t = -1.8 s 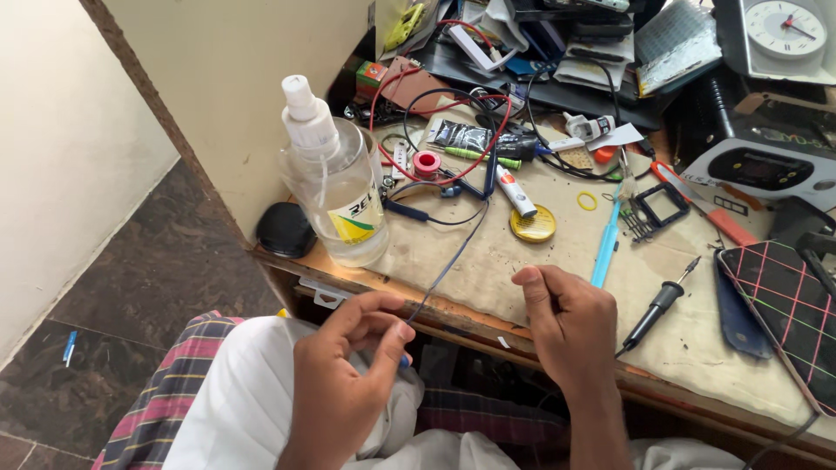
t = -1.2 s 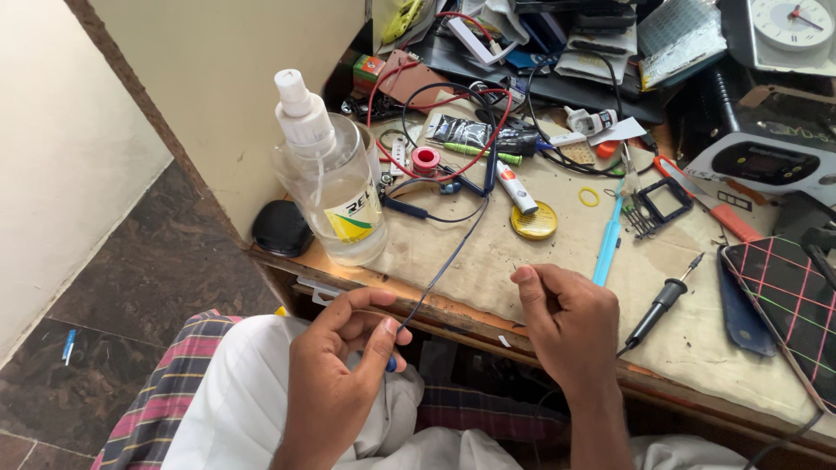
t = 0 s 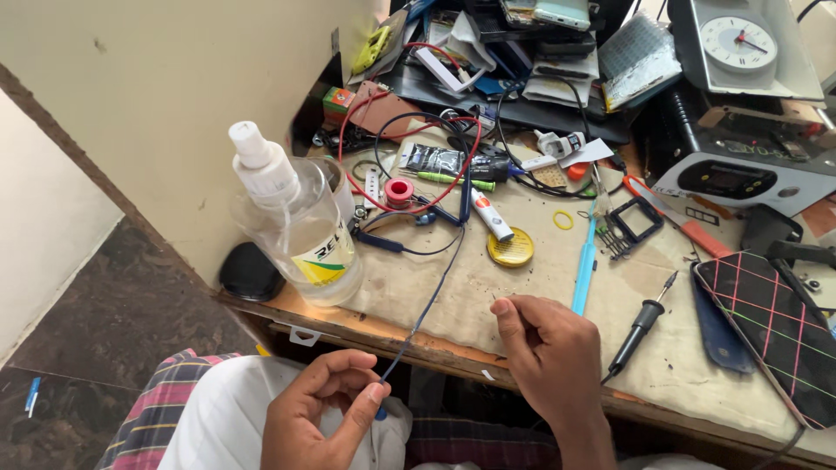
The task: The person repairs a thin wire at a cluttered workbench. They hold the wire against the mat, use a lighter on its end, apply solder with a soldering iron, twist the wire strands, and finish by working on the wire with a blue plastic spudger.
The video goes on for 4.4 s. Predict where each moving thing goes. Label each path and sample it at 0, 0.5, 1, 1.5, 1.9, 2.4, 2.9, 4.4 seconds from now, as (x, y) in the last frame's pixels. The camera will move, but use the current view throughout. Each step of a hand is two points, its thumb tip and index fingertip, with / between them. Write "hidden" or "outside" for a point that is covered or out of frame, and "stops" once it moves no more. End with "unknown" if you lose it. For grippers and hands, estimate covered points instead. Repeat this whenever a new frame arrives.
dark blue earphones with thin wire: (445, 275) (460, 283) (474, 282) (487, 280) (495, 274) (489, 275) (488, 275) (481, 282)
left hand: (377, 391)/(369, 363) (400, 392)/(390, 362) (413, 387)/(406, 352) (420, 357)/(409, 316) (408, 328)/(404, 283) (410, 347)/(412, 307) (415, 355)/(416, 314) (424, 390)/(414, 330)
right hand: (499, 303)/(505, 303) (498, 302)/(503, 300) (498, 302)/(505, 304) (499, 303)/(505, 303) (498, 302)/(504, 296) (488, 315)/(482, 287) (491, 317)/(480, 296) (498, 314)/(491, 299)

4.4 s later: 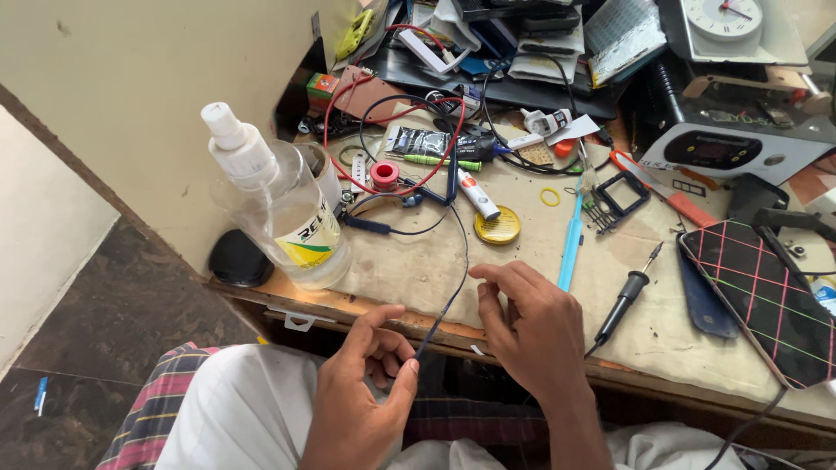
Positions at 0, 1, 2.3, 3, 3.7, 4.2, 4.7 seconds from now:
dark blue earphones with thin wire: (466, 258) (457, 256) (451, 236) (456, 238) stops
left hand: (414, 366)/(402, 308) (405, 355)/(399, 309) (393, 340)/(382, 292) (395, 338)/(386, 293) (393, 342)/(383, 297) (404, 349)/(395, 304) (401, 348)/(390, 303)
right hand: (483, 289)/(477, 275) (473, 288)/(467, 268) (441, 296)/(458, 243) (446, 291)/(455, 248) (458, 257)/(462, 255) (467, 254)/(474, 256) (515, 236)/(510, 249)

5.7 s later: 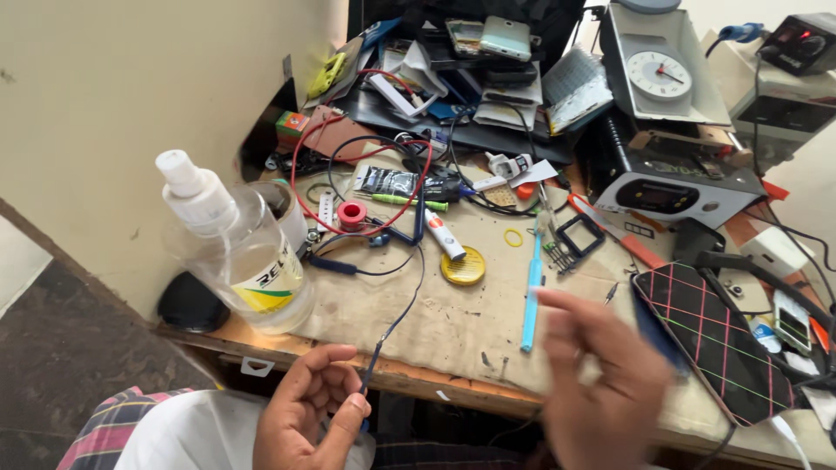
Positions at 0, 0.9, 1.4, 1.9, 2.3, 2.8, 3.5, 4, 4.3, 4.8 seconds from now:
dark blue earphones with thin wire: (421, 279) (425, 302) (415, 304) (402, 298) (400, 300) (398, 297) (396, 310) (399, 314) stops
left hand: (359, 400)/(352, 356) (365, 394)/(363, 356) (368, 396)/(360, 368) (355, 403)/(351, 368) (356, 406)/(350, 367) (355, 402)/(344, 368) (343, 456)/(338, 435) (340, 464)/(327, 429) (356, 468)/(352, 428) (336, 464)/(343, 426)
right hand: (554, 315)/(549, 296) (471, 364)/(475, 347) (444, 365)/(448, 353) (401, 365)/(397, 333) (386, 371)/(379, 354) (392, 355)/(390, 340) (377, 385)/(347, 390) (372, 394)/(353, 401) (384, 386)/(358, 411) (372, 402)/(360, 416)

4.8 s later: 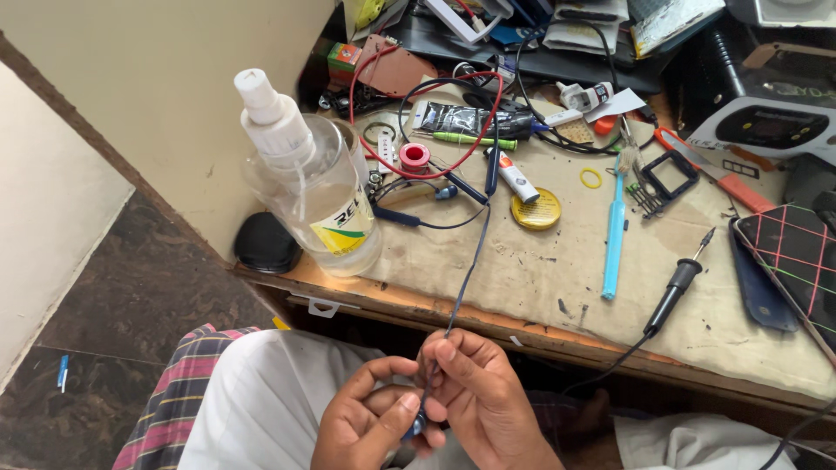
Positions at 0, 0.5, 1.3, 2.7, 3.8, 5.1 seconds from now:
dark blue earphones with thin wire: (473, 260) (474, 259) (476, 262) (503, 271) (482, 251) (499, 235)
left hand: (410, 401)/(412, 367) (417, 403)/(416, 364) (422, 401)/(410, 369) (424, 424)/(419, 405) (429, 360)/(425, 343) (475, 294)/(487, 315)
right hand: (449, 345)/(437, 358) (452, 341)/(439, 352) (452, 350)/(431, 341) (460, 383)/(444, 374) (471, 332)/(461, 335) (473, 339)/(457, 329)

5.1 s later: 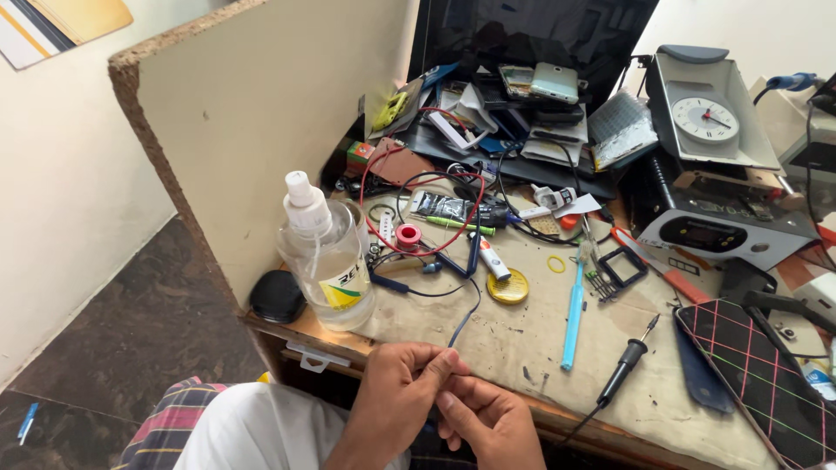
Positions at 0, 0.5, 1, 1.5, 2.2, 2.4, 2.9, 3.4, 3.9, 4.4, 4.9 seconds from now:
dark blue earphones with thin wire: (475, 305) (483, 308) (477, 307) (496, 318) (474, 303) stops
black soldering iron: (627, 360) (627, 360) (629, 358) (642, 333) (659, 322) (676, 322) (674, 328) (681, 344) (680, 340) (607, 354) (637, 364)
translucent yellowish hot glue stick: (400, 266) (400, 266) (400, 266) hidden hidden hidden hidden (440, 264) (447, 231) (507, 322) (531, 339)
left hand: (449, 354)/(459, 375) (464, 347)/(472, 353) (456, 347)/(456, 311) (471, 362)/(460, 340) (409, 290)/(410, 284) (414, 268)/(413, 268) (414, 270)/(410, 265) (440, 272)/(426, 255) (458, 240)/(454, 208) (506, 323)/(508, 309) (536, 343)/(557, 342)
right hand: (447, 398)/(434, 389) (490, 378)/(481, 370) (596, 360)/(636, 358) (637, 352)/(635, 335) (651, 353)/(645, 340) (669, 361)/(658, 351) (692, 378)/(685, 357) (673, 392)/(689, 377) (716, 394)/(698, 383) (666, 388)/(639, 352) (695, 383)/(662, 359)

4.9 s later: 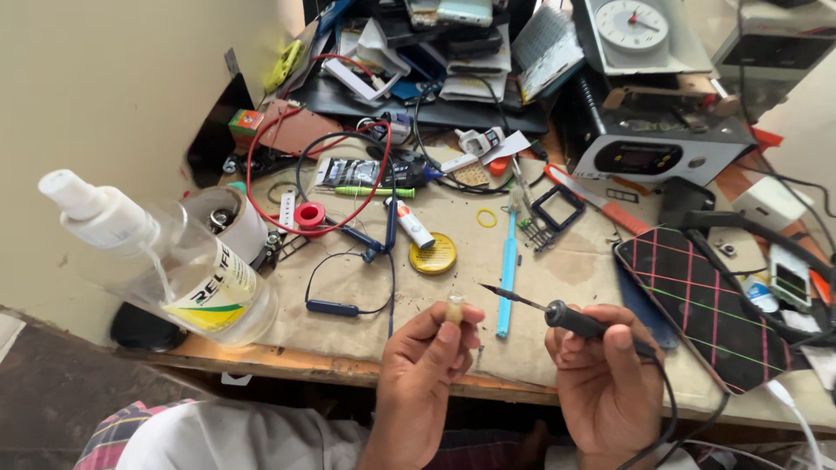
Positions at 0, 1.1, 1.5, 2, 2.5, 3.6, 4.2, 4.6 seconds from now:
translucent yellowish hot glue stick: (452, 316) (468, 317) (466, 314) (466, 306) stops
left hand: (451, 325)/(477, 317) (477, 332)/(485, 312) (475, 327)/(485, 307) (474, 320)/(484, 304) (476, 318)/(483, 301) (480, 316)/(479, 297) stops
right hand: (630, 335)/(594, 314) (635, 319)/(590, 321) (632, 316)/(591, 319) stops

